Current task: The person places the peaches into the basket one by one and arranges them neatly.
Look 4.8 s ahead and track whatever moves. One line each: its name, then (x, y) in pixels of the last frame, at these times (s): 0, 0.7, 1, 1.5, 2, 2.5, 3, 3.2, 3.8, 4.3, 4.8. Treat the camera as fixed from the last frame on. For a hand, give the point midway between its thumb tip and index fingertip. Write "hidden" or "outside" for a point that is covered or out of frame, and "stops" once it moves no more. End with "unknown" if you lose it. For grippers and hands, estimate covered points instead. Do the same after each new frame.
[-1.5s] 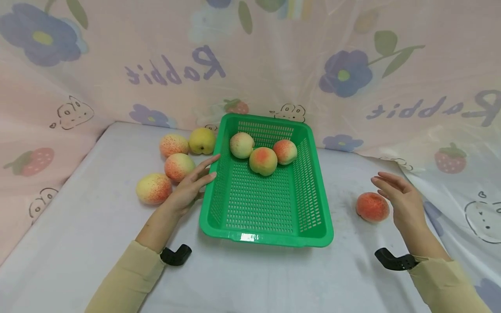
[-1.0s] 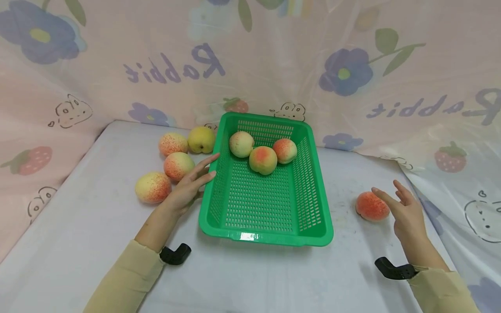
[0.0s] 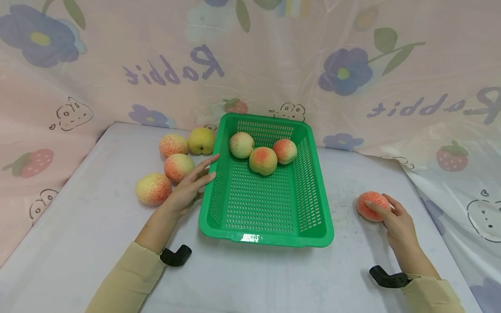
red peach: (373, 206) (373, 205) (373, 198) (375, 180) (359, 162) (332, 143) (307, 143) (300, 146) (288, 161) (286, 169) (286, 170)
right hand: (379, 198) (379, 196) (379, 189) (380, 171) (366, 151) (336, 132) (310, 133) (303, 136) (289, 150) (287, 160) (288, 162)

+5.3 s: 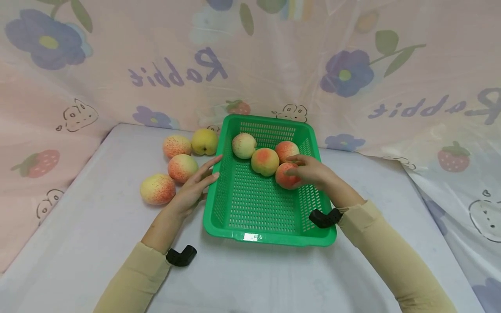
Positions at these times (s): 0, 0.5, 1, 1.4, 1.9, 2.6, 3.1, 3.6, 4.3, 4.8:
left hand: (221, 165) (221, 165) (221, 165) (221, 165) (221, 165) (221, 164) (221, 165) (221, 164) (220, 166) (195, 161)
right hand: (289, 166) (297, 161) (309, 162) (321, 166) (328, 170) (328, 169) (325, 172) stops

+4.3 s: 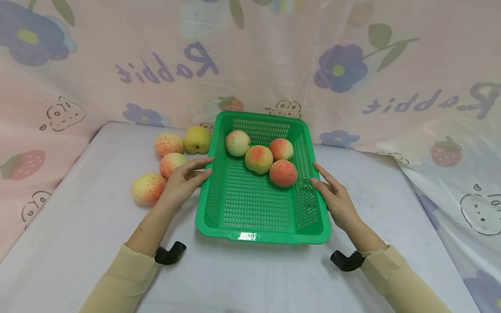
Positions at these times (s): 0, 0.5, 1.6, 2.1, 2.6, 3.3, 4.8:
pale green peach with red blush: (173, 165) (173, 165) (176, 167) (177, 167) (178, 162) (179, 153) (228, 138)
left hand: (213, 164) (187, 159) (186, 164) (185, 164) (182, 157) (178, 143) (233, 128)

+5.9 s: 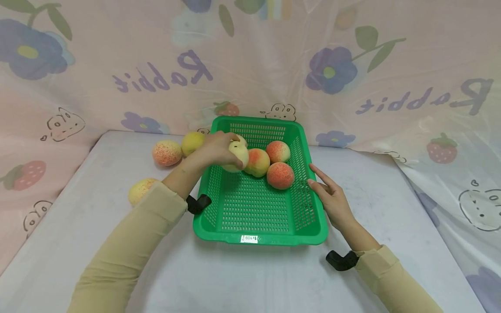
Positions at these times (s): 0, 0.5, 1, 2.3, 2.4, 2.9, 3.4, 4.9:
pale green peach with red blush: (234, 157) (233, 161) (232, 171) stops
left hand: (242, 153) (240, 159) (241, 157) (217, 112) (212, 112) (204, 118) (201, 126) (191, 145)

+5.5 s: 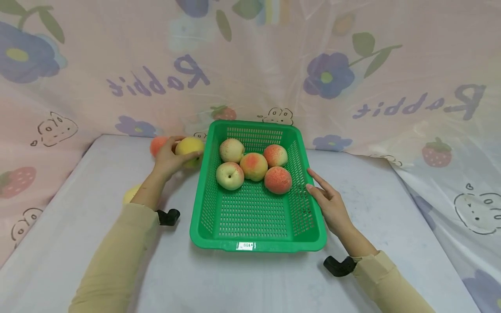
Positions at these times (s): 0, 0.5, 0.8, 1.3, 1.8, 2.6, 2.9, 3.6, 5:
yellow peach: (189, 152) (187, 145) (185, 135) (187, 126) (211, 117) (251, 133) (264, 145) (280, 172) (280, 207)
left hand: (193, 144) (187, 135) (182, 125) (185, 115) (211, 106) (256, 123) (268, 136) (286, 165) (289, 199)

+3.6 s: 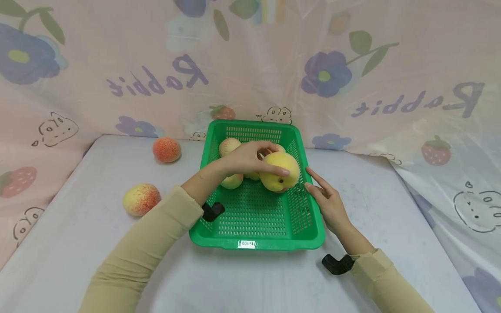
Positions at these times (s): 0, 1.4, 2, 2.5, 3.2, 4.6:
yellow peach: (279, 171) (280, 205) stops
left hand: (286, 164) (288, 198) (289, 188) (287, 171) (261, 146) (180, 147)

